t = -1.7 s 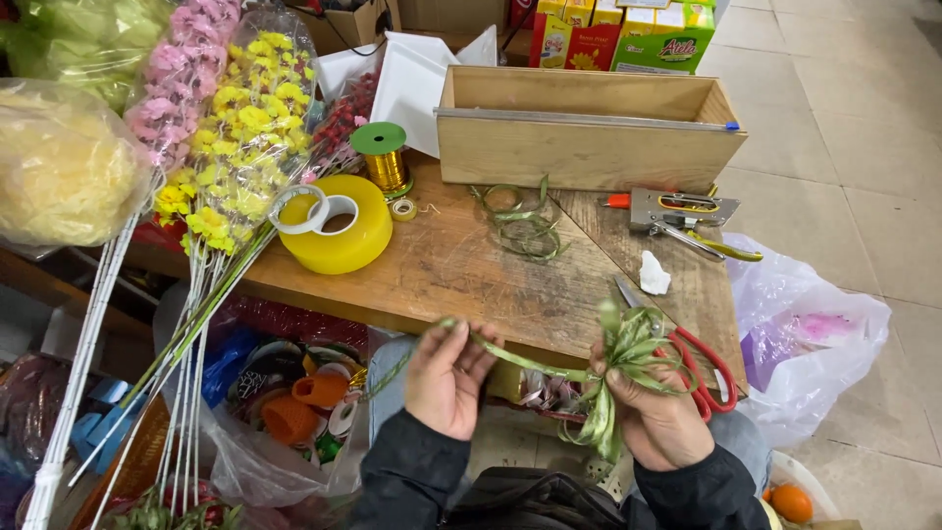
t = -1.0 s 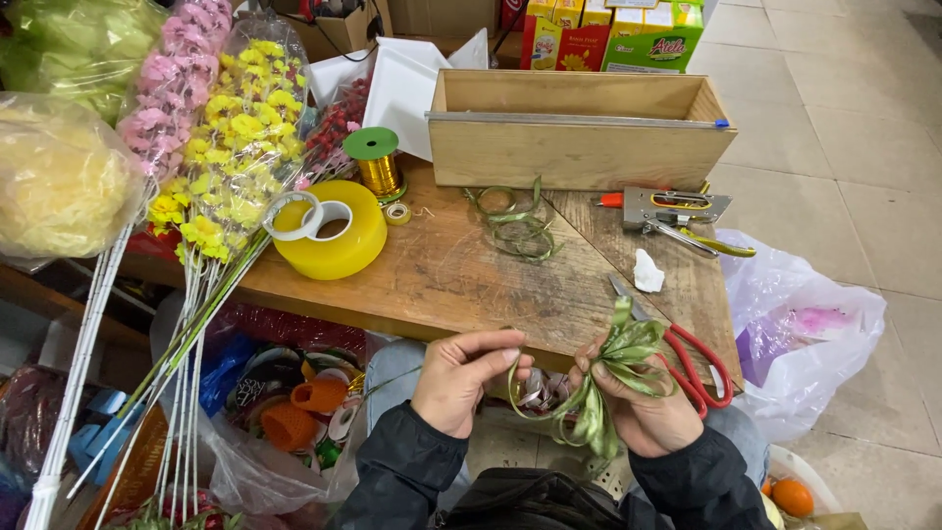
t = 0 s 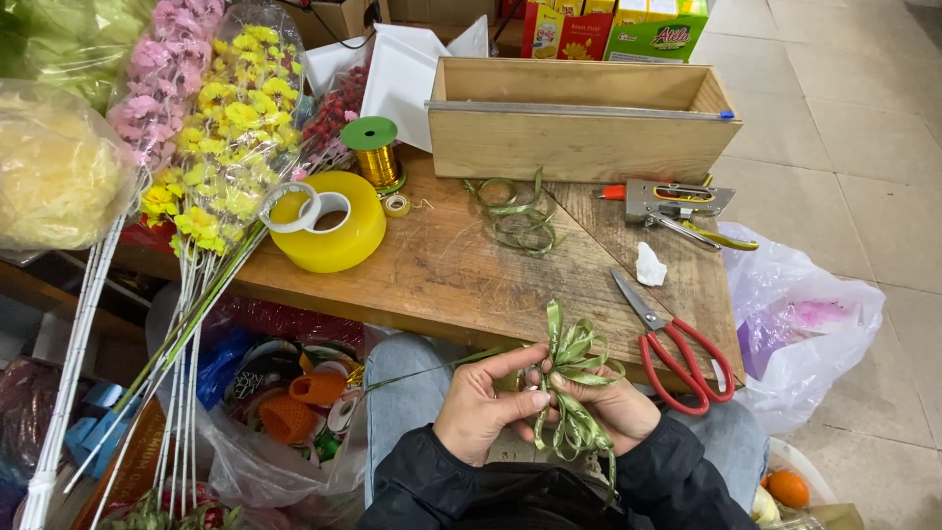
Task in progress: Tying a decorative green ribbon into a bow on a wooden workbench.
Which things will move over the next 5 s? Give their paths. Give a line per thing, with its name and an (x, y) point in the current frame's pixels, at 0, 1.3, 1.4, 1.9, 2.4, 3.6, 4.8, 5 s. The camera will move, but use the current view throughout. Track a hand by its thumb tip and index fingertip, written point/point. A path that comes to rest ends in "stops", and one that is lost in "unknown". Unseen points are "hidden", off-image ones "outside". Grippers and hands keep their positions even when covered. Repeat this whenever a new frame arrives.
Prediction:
green ribbon bow: (567, 386) (537, 358) (537, 358) (464, 371) (382, 373) (487, 368) (508, 369) (510, 374)
short green ribbon strip: (527, 211) (527, 211) (527, 211) (527, 211) (517, 195) (551, 397) (513, 366) (515, 373)
left hand: (547, 401)/(544, 349) (530, 383)/(522, 376) (528, 383)/(522, 377) (473, 373)/(462, 373) (386, 389)/(388, 391) (493, 360)/(489, 361) (513, 376)/(504, 380) (513, 380)/(506, 382)
right hand: (553, 380)/(542, 371) (535, 370)/(554, 343) (534, 371)/(553, 348) (515, 350)/(511, 324) (500, 227)/(512, 228) (544, 396)/(545, 377) (522, 374)/(527, 380) (525, 381)/(527, 384)

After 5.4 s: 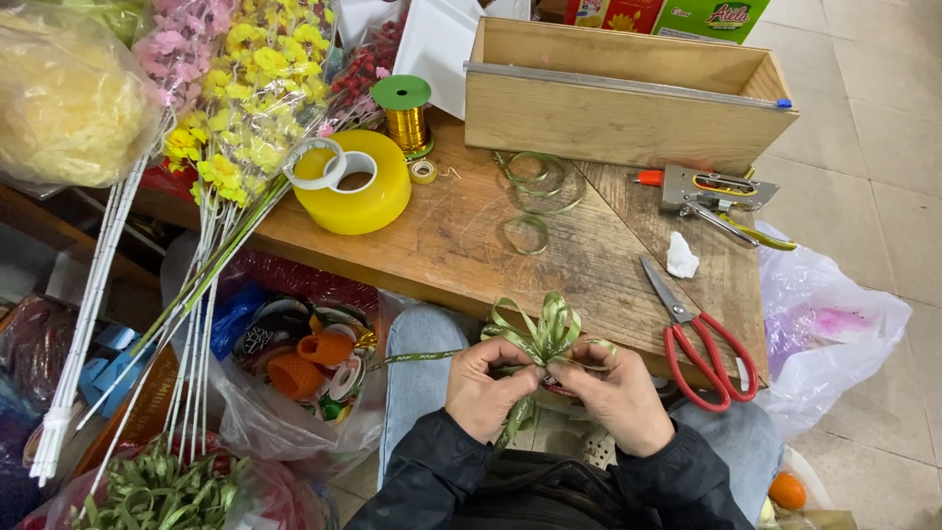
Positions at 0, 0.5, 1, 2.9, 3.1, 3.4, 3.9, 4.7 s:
green ribbon bow: (542, 353) (549, 363) (544, 363) hidden hidden (537, 365) (504, 411) (482, 434)
right hand: (551, 367)/(557, 372) (550, 372)/(560, 374) (548, 377)/(561, 385) (601, 271)/(603, 262) (618, 265)/(622, 261) (554, 359)/(556, 357) (511, 394)/(503, 368) (501, 400)/(501, 365)

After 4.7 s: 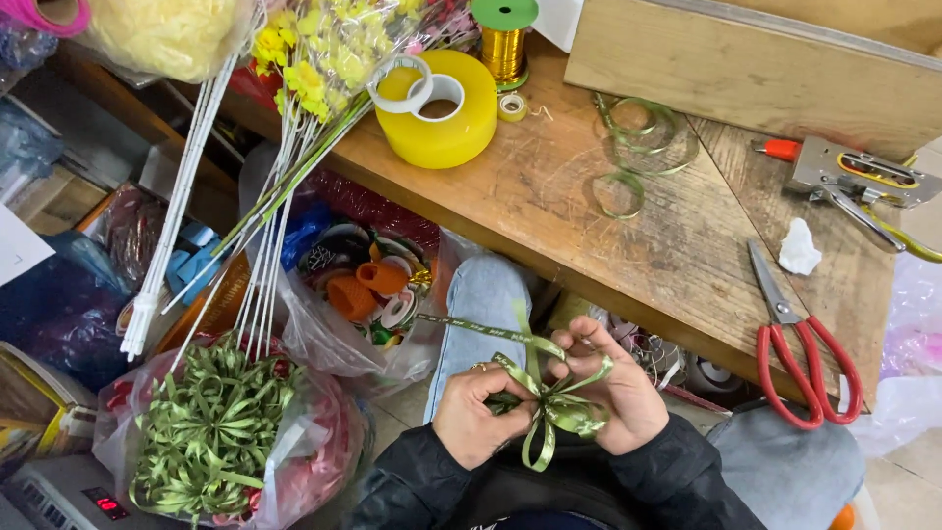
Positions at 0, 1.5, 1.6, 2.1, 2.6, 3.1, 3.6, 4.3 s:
green ribbon bow: (545, 397) (533, 391) (533, 390) (525, 387) (533, 443) (536, 463) (543, 452) (541, 445)
short green ribbon strip: hidden hidden hidden hidden (630, 337) (592, 400) (585, 351) (577, 393)
left hand: (535, 404)/(531, 405) (534, 378)/(529, 373) (534, 375)/(529, 371) (533, 357)/(526, 355) (548, 414)/(546, 406) (556, 450)/(556, 439) (569, 430)/(565, 418) (566, 422)/(564, 412)
right hand: (570, 368)/(575, 332) (548, 382)/(544, 372) (548, 380)/(545, 372) (539, 401)/(540, 375) (613, 348)/(596, 347) (569, 382)/(555, 383) (582, 363)/(593, 346) (577, 382)/(563, 375)

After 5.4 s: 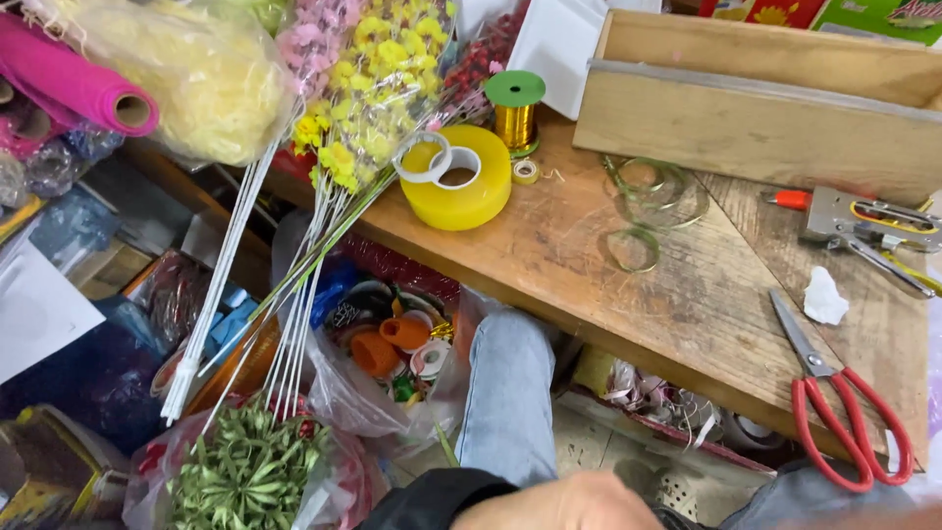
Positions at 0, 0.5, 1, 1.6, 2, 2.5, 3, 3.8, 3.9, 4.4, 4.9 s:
green ribbon bow: hidden outside (675, 529) outside outside (662, 463) (651, 480) (647, 474) (622, 423) (664, 443) (650, 433)

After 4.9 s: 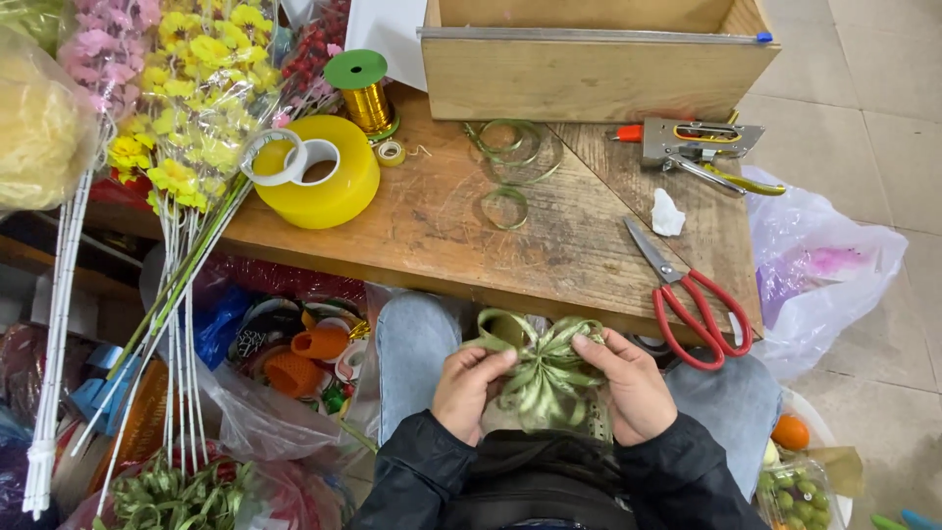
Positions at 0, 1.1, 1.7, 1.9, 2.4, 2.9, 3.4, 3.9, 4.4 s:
green ribbon bow: (540, 365) (535, 359) (540, 362) (536, 351) (523, 350) (532, 355) (592, 309) (622, 259) (549, 243)
left hand: (516, 350)/(521, 356) (539, 350)/(524, 339) (523, 358)/(509, 336) (522, 347)/(510, 330) (535, 356)/(520, 361) (530, 351)/(525, 349) (486, 364)/(497, 342) (549, 348)/(552, 321) (546, 307)/(550, 297)
right hand: (573, 341)/(579, 342) (572, 348)/(559, 328) (538, 333)/(540, 324) (556, 324)/(555, 321) (555, 346)/(549, 323) (565, 332)/(552, 309) (609, 298)/(611, 293) (644, 243)/(641, 236) (669, 271)/(691, 254)

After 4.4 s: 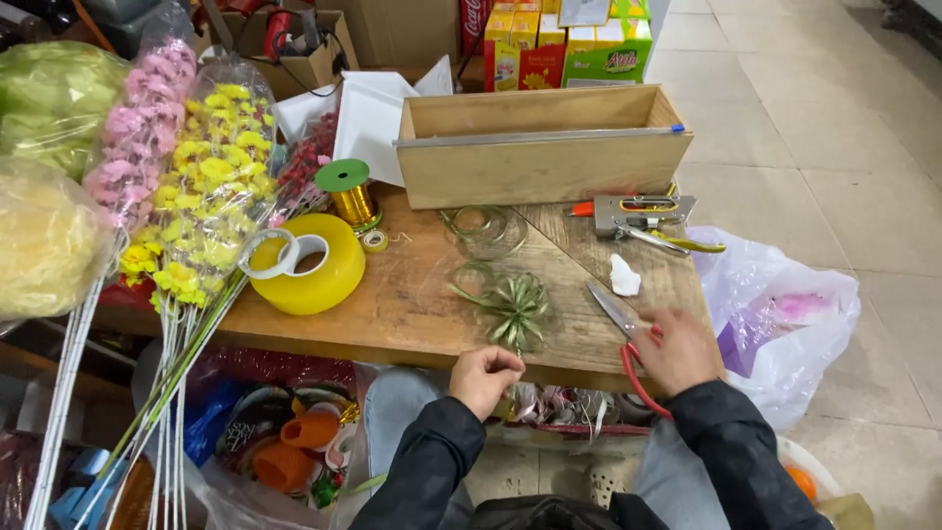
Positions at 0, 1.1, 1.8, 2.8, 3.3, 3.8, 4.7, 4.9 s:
green ribbon bow: (515, 311) (511, 313) (511, 313) (185, 445) outside outside hidden hidden
red-handled scissors: (630, 336) (573, 426) (569, 417) hidden hidden hidden (615, 326) (615, 326)
green ribbon tail piece: hidden hidden hidden (384, 473) (384, 473) (384, 473) (414, 450) (458, 311)
left hand: (519, 371)/(521, 361) (523, 374)/(520, 329) (522, 373)/(516, 332) (95, 483)/(78, 424) outside outside (386, 455)/(381, 470) (479, 332)/(472, 350)
right hand: (627, 327)/(644, 310) (590, 434)/(560, 438) (586, 415)/(554, 437) unknown

